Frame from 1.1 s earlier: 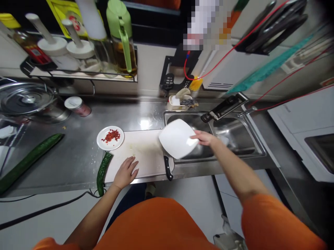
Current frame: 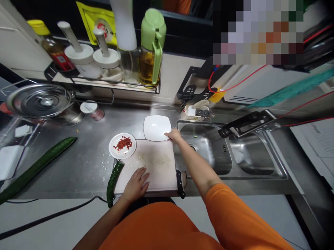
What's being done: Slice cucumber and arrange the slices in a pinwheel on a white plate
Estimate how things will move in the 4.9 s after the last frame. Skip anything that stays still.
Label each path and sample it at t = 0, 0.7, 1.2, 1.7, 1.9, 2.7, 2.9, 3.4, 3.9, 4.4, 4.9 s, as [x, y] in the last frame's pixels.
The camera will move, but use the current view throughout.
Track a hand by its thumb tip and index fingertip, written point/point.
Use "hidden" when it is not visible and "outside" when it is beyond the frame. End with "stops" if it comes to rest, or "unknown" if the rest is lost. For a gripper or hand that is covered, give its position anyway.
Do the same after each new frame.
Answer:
short cut cucumber: [113, 182] [113, 179] [143, 171] [144, 175] [144, 175] [142, 176] stops
black-handled kitchen knife: [178, 173] [178, 173] [179, 166] [168, 165] [166, 166] [166, 165] [166, 170] [167, 171] [167, 171] [167, 171] [165, 168]
left hand: [146, 182]/[149, 174] [124, 171]/[117, 164] [153, 168]/[155, 159] [155, 168]/[157, 161] stops
right hand: [164, 134]/[168, 133] [174, 157]/[179, 154] [178, 174]/[180, 167] [176, 181]/[172, 172] [173, 178]/[170, 172] [176, 178]/[170, 172] [179, 185]/[171, 179] [180, 185]/[172, 180] [180, 185]/[172, 181] [179, 184]/[172, 182] [177, 181]/[170, 178]

